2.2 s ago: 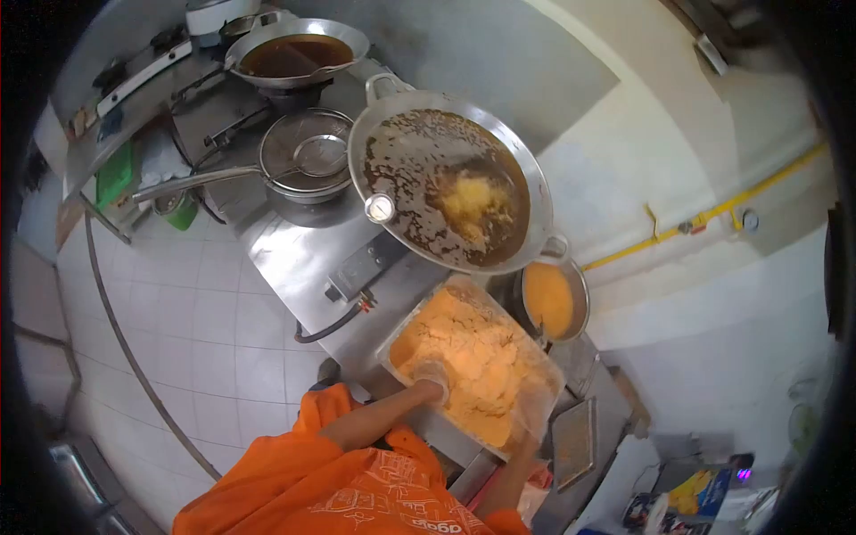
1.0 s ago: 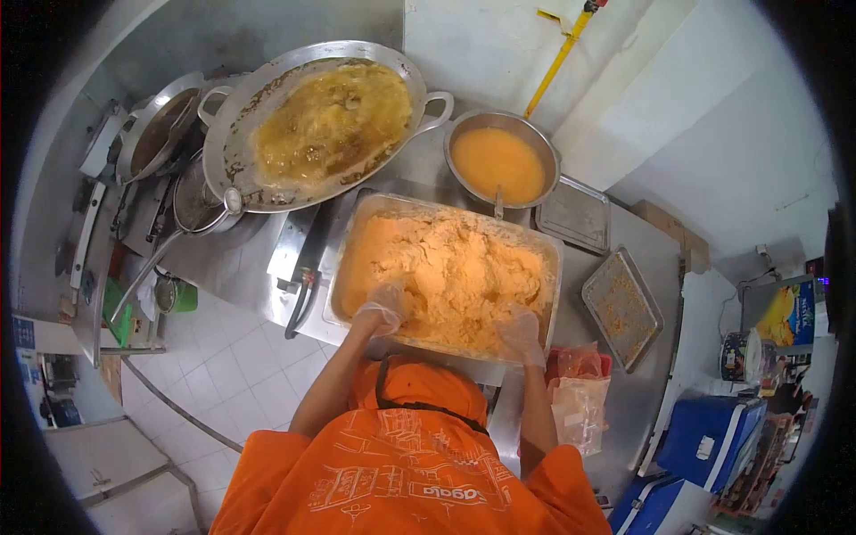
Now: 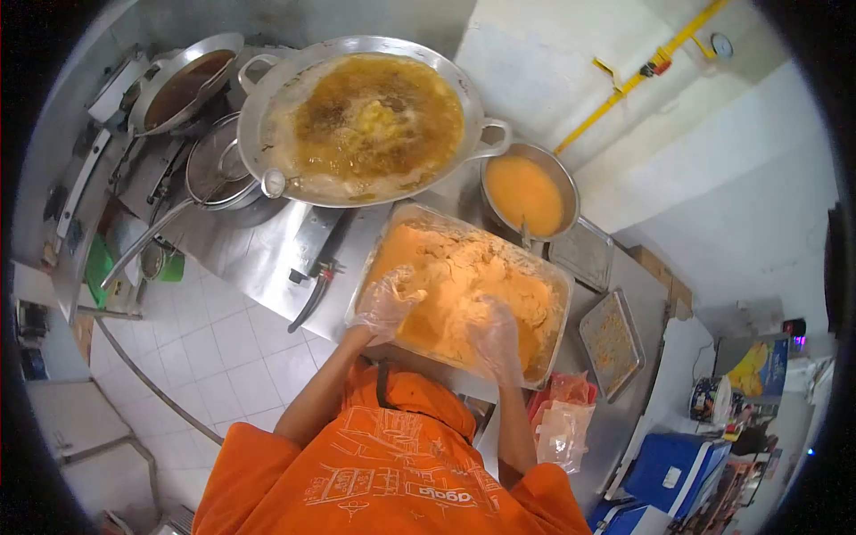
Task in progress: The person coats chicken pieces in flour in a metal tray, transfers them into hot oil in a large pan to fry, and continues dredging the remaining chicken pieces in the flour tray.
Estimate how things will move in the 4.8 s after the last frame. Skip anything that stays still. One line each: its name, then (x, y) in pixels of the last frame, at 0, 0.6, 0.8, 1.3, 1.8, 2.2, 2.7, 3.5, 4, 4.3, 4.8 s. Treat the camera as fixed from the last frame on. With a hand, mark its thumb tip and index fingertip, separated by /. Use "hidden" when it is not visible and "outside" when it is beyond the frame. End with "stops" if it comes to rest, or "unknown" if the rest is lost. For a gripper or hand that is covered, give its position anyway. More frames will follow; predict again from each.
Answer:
flour-coated chicken pieces: (473, 312) (470, 190) (362, 147) hidden hidden hidden hidden hidden hidden hidden hidden
flour-coated chicken pieces: hidden hidden hidden hidden hidden hidden hidden (504, 327) (465, 323) (475, 332) (444, 320)
left hand: (423, 297)/(411, 271) (411, 302)/(410, 295) (409, 305)/(409, 288) (409, 309)/(404, 287) (420, 314)/(414, 296) (395, 316)/(394, 312) (383, 321)/(382, 320) (401, 302)/(400, 296) (421, 305)/(405, 306) (446, 309)/(421, 306) (442, 286)/(430, 302)
right hand: (471, 321)/(481, 300) (465, 218)/(475, 194) (358, 156)/(371, 135) (346, 95)/(353, 82) (475, 323)/(491, 320) (475, 333)/(483, 330) (481, 336)/(494, 326) (499, 335)/(506, 320) (470, 342)/(460, 325) (475, 338)/(476, 317) (440, 329)/(455, 303)

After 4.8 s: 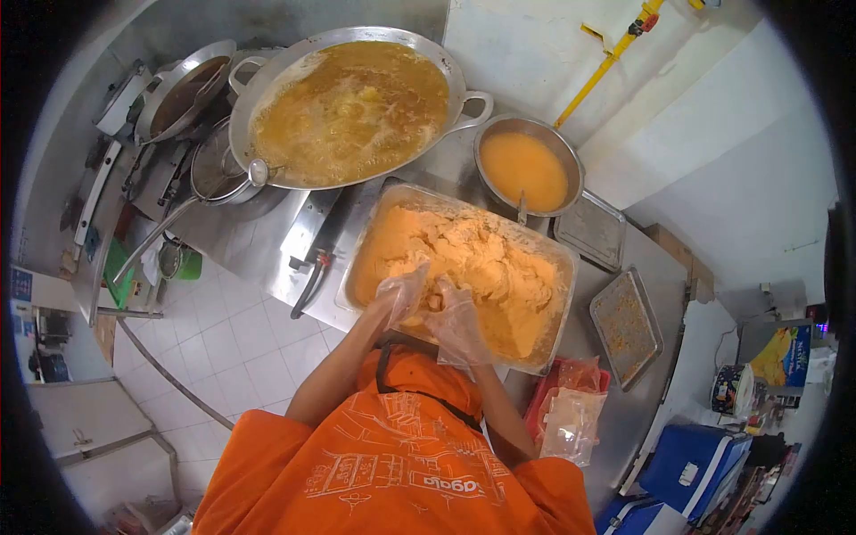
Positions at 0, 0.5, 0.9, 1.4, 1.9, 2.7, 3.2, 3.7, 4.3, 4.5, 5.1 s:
flour-coated chicken pieces: (433, 300) (436, 298) (461, 286) (393, 98) hidden hidden hidden hidden hidden hidden hidden
flour-coated chicken pieces: hidden hidden hidden hidden hidden (400, 273) (402, 259) (405, 273) (439, 276) (444, 272) (432, 158)
left hand: (428, 263)/(421, 282) (423, 278)/(420, 285) (397, 293)/(394, 274) (389, 314)/(389, 301) (395, 311)/(393, 302) (399, 291)/(392, 288) (406, 284)/(403, 276) (412, 295)/(413, 294) (438, 283)/(437, 272) (441, 274)/(438, 255) (412, 281)/(409, 264)
right hand: (428, 309)/(445, 282) (434, 314)/(447, 289) (462, 282)/(466, 259) (392, 84)/(396, 73) (399, 60)/(402, 47) (456, 317)/(465, 301) (458, 317)/(459, 307) (485, 319)/(487, 310) (451, 299)/(454, 286) (460, 299)/(463, 291) (449, 155)/(453, 150)

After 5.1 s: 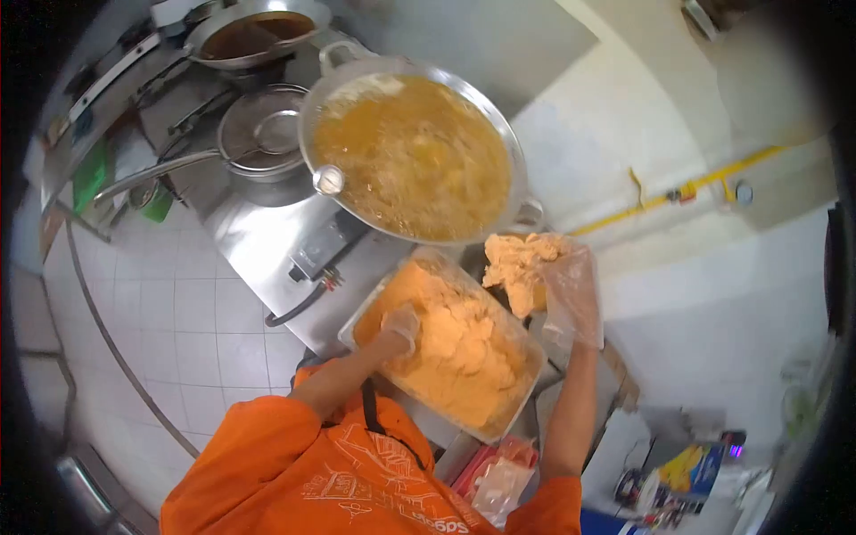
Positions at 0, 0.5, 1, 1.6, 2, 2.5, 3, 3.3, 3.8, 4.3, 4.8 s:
flour-coated chicken pieces: (519, 266) (383, 142) hidden hidden hidden hidden hidden hidden hidden hidden hidden
flour-coated chicken pieces: hidden hidden hidden hidden (462, 364) (466, 342) (498, 375) (525, 273) (429, 130) hidden hidden
left hand: (405, 335)/(405, 317) (386, 356)/(386, 349) (392, 349)/(390, 342) (392, 350)/(391, 346) (382, 344)/(379, 342) (468, 354)/(462, 343) (423, 350)/(423, 328) (425, 357)/(428, 342) (407, 357)/(409, 350) (416, 354)/(417, 341) (428, 351)/(433, 340)
right hand: (535, 272)/(537, 268) (404, 128)/(407, 122) (487, 305)/(488, 303) (448, 385)/(451, 373) (451, 382)/(455, 374) (457, 366)/(464, 352) (496, 372)/(498, 371) (540, 273)/(538, 270) (446, 119)/(444, 116) (559, 231)/(562, 216) (452, 354)/(469, 348)

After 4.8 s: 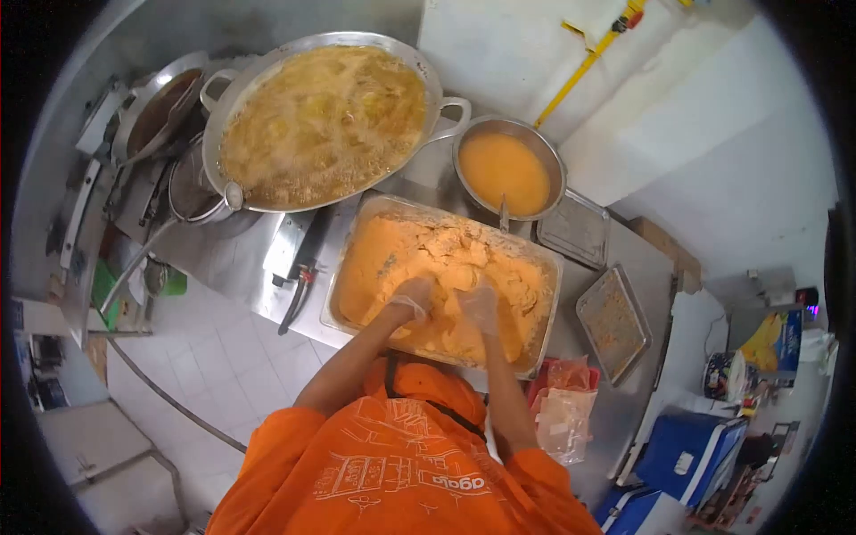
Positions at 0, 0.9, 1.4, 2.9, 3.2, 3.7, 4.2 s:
flour-coated chicken pieces: (463, 280) (446, 286) (457, 303) hidden hidden hidden hidden
left hand: (425, 301)/(427, 287) (450, 295)/(440, 275) (424, 284)/(411, 264) (383, 319)/(381, 314) (402, 305)/(397, 298) (406, 300)/(398, 292) (427, 294)/(420, 288)
right hand: (457, 294)/(474, 281) (452, 305)/(454, 291) (461, 306)/(462, 294) (397, 39)/(395, 26) (481, 282)/(490, 271) (461, 311)/(469, 302) (454, 311)/(459, 288)

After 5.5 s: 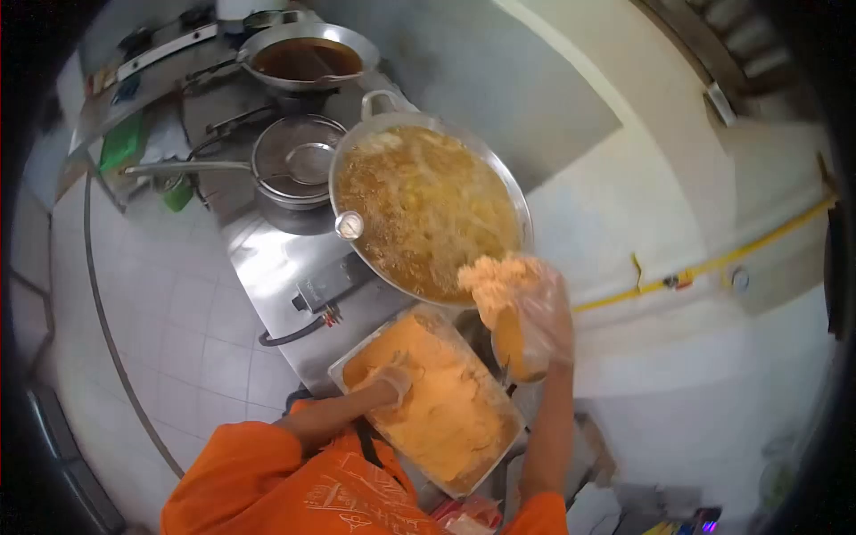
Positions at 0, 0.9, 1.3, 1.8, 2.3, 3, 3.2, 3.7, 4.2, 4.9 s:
flour-coated chicken pieces: hidden hidden hidden hidden (447, 426) (432, 419) (434, 417) (450, 412) (434, 395) (443, 403)
left hand: (402, 389)/(403, 381) (407, 395)/(405, 383) (419, 412)/(419, 397) (421, 403)/(419, 397) (406, 396)/(399, 386) (423, 398)/(417, 391) (416, 396)/(411, 388) (422, 395)/(416, 387) (442, 408)/(437, 396) (381, 383)/(379, 370)
right hand: (506, 288)/(517, 259) (516, 340)/(517, 332) (457, 420)/(473, 421) (434, 430)/(441, 424) (438, 426)/(448, 420) (429, 423)/(453, 415) (423, 423)/(452, 415) (436, 413)/(450, 405) (420, 410)/(429, 397) (433, 409)/(443, 397)

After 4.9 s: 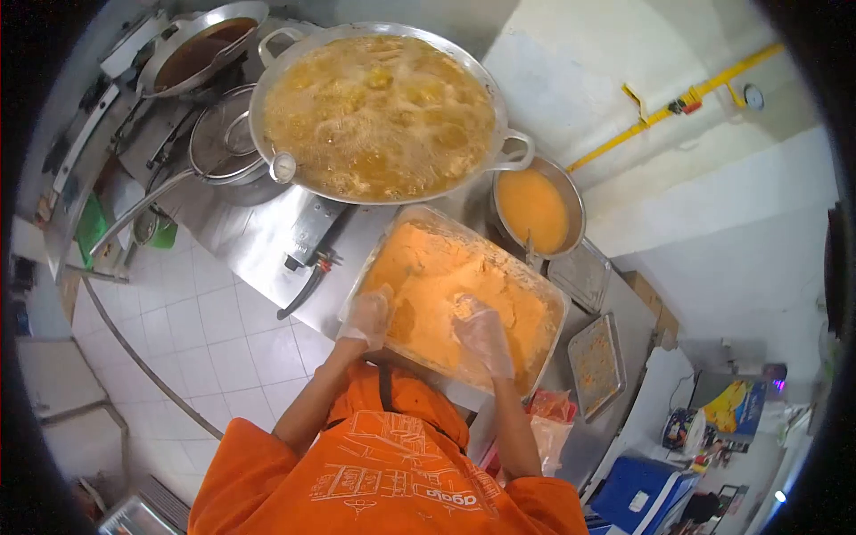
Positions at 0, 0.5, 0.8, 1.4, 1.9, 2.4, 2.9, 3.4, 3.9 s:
flour-coated chicken pieces: (464, 308) (458, 149) (443, 101) hidden hidden hidden hidden hidden hidden
flour-coated chicken pieces: hidden hidden hidden hidden hidden (480, 335) (481, 336) (496, 336) (461, 330)
left hand: (394, 309)/(389, 296) (389, 315)/(387, 309) (390, 315)/(389, 311) (448, 274)/(427, 245) (462, 308)/(444, 284) (444, 317)/(438, 312) (428, 313)/(420, 306) (439, 306)/(429, 297) (443, 313)/(425, 304)
right hand: (455, 318)/(462, 302) (475, 148)/(474, 131) (448, 90)/(450, 81) (603, 232)/(604, 212) (480, 316)/(495, 303) (478, 343)/(479, 333) (478, 343)/(489, 329) (492, 341)/(499, 327) (464, 343)/(469, 327)

